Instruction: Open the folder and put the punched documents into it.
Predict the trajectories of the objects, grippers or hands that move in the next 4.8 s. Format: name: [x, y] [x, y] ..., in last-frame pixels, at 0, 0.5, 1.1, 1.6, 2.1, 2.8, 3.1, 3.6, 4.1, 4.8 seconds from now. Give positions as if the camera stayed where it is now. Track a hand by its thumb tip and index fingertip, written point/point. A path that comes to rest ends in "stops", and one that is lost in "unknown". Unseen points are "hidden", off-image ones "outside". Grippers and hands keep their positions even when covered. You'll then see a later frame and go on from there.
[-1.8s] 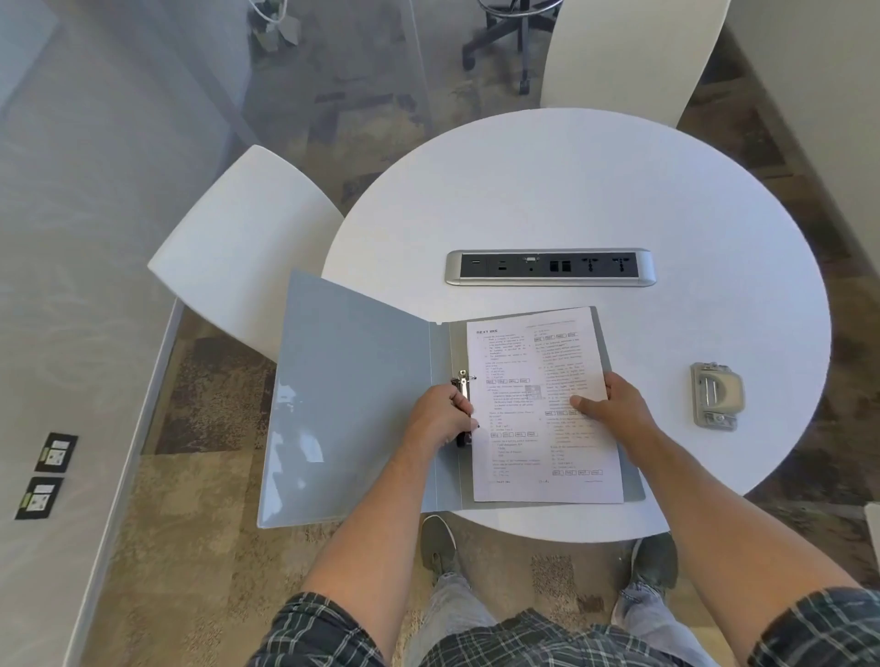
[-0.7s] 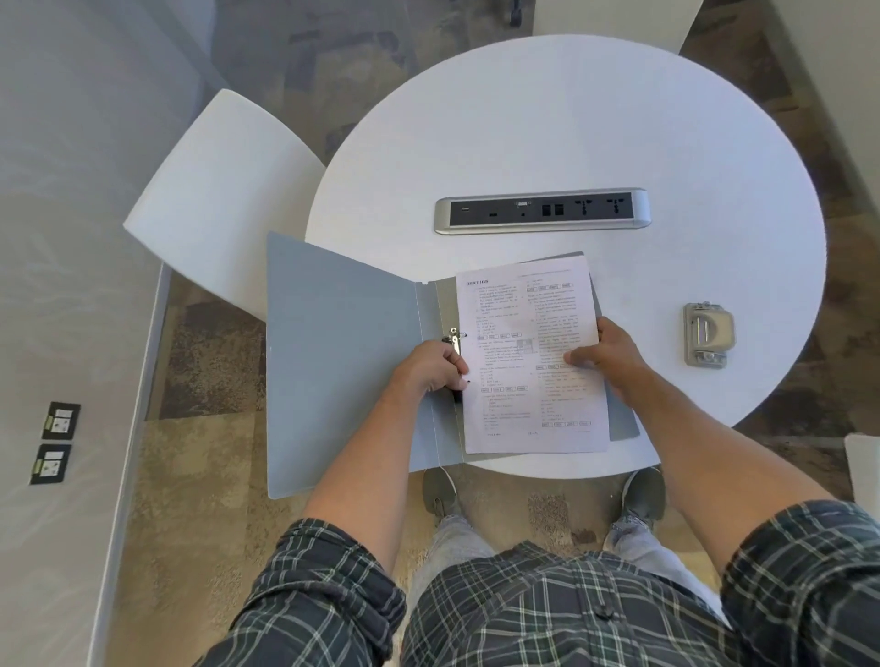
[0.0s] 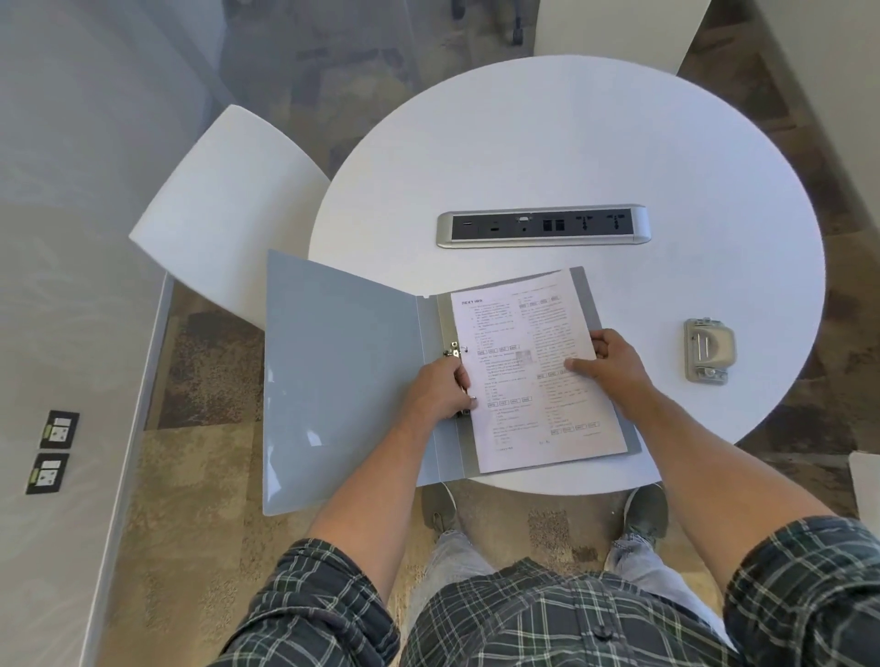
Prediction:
left hand: [473, 409]/[465, 390] [458, 407]/[454, 391] [442, 387]/[448, 389] [435, 397]/[451, 403] [444, 395]/[454, 401] [462, 400]/[450, 390] [461, 399]/[454, 387] [450, 381]/[453, 373] [471, 378]/[459, 366] [490, 351]/[478, 348]
right hand: [568, 367]/[581, 345] [557, 374]/[566, 319] [476, 382]/[478, 377] [479, 382]/[479, 387] [473, 388]/[475, 398] [470, 401]/[467, 382] [472, 408]/[460, 370] [471, 414]/[458, 371] [545, 376]/[593, 364] [546, 343]/[555, 346]

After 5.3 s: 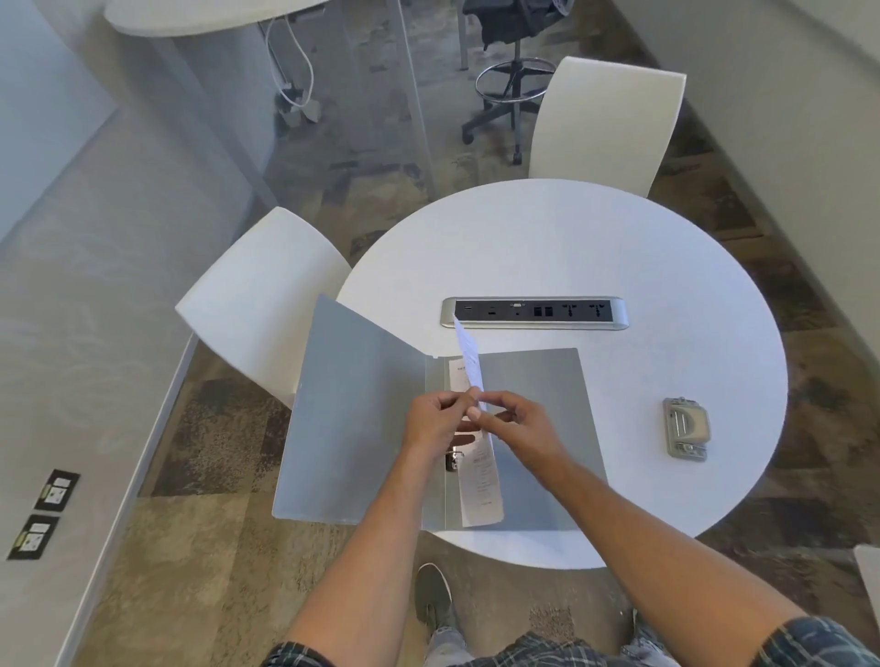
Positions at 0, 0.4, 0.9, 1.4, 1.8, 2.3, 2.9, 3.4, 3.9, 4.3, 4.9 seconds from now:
punched printed documents: [476, 426] [470, 429] [475, 428] [453, 439] [456, 430] [417, 433] [396, 431] [395, 435] [427, 434] [510, 436] [522, 445]
left hand: [480, 391]/[481, 408] [465, 394]/[472, 414] [404, 387]/[406, 413] [332, 405]/[322, 414] [383, 367]/[378, 387] [403, 381]/[376, 398] [364, 386]/[345, 410] [358, 405]/[350, 413] [423, 369]/[417, 394] [497, 411]/[491, 414] [462, 455]/[459, 432]
right hand: [469, 410]/[472, 398] [461, 411]/[479, 390] [533, 415]/[532, 421] [564, 441]/[583, 454] [521, 404]/[538, 415] [389, 433]/[391, 418] [448, 496]/[441, 442] [434, 495]/[434, 439] [456, 423]/[454, 408] [537, 393]/[515, 399] [564, 425]/[578, 425]

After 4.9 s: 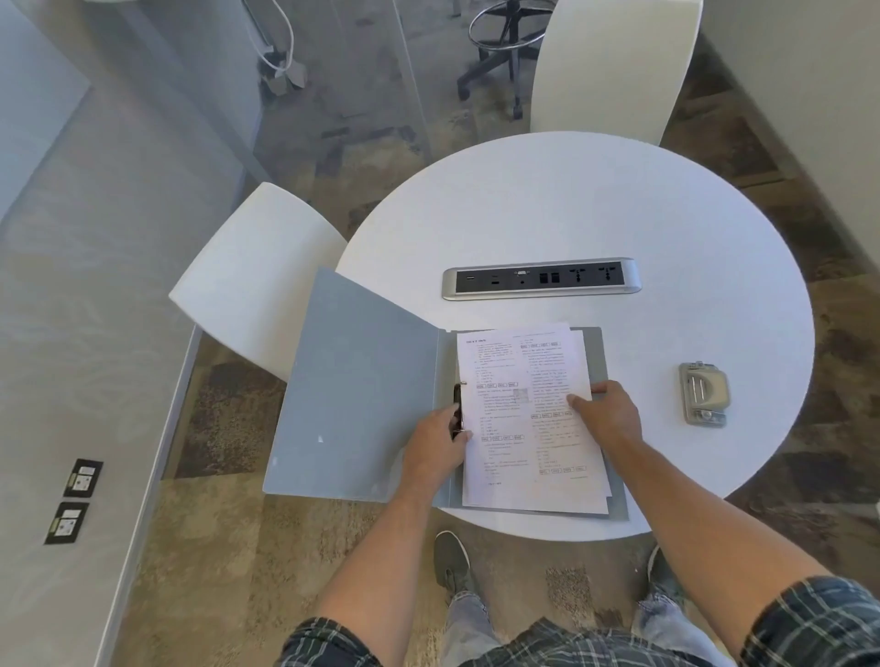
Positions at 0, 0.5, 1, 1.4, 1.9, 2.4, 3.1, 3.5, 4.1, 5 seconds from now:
left hand: [469, 432]/[465, 408] [467, 413]/[468, 391] [488, 426]/[471, 400] [493, 452]/[471, 407] [457, 436]/[461, 411] [448, 435]/[458, 430] [460, 399]/[449, 403] [453, 407]/[441, 396] [468, 396]/[466, 408] [451, 395]/[463, 380]
right hand: [575, 397]/[589, 395] [587, 379]/[588, 396] [583, 386]/[586, 383] [589, 400]/[591, 406] [498, 492]/[495, 455] [486, 493]/[466, 469] [487, 431]/[463, 395] [487, 426]/[473, 393] [489, 431]/[478, 376] [468, 437]/[477, 391]

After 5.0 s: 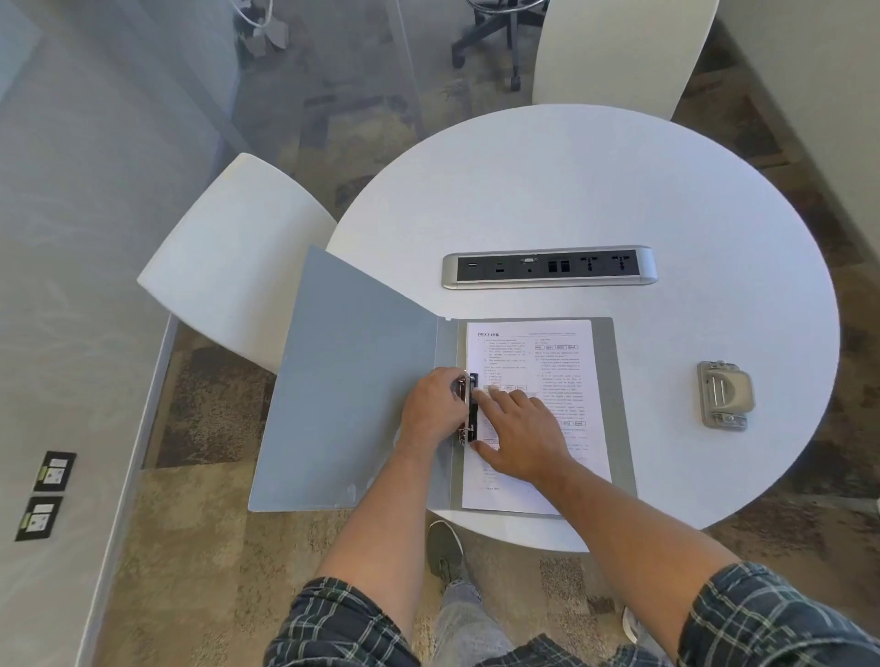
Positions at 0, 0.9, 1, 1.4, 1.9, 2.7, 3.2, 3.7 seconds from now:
grey ring binder folder: [448, 404] [448, 404] [448, 404] [453, 409] [531, 402] [544, 407] stops
left hand: [455, 395]/[467, 379] [421, 332]/[408, 289] [384, 339]/[329, 291] [328, 326]/[262, 338] [547, 366]/[546, 354] [530, 483]/[531, 411] [523, 460]/[486, 386] [526, 455]/[492, 381]
right hand: [474, 440]/[482, 389] [485, 435]/[480, 385] [491, 437]/[483, 386] [500, 439]/[500, 382] [597, 320]/[553, 337] [586, 447]/[588, 394] [580, 472]/[589, 391] [582, 469]/[600, 389]

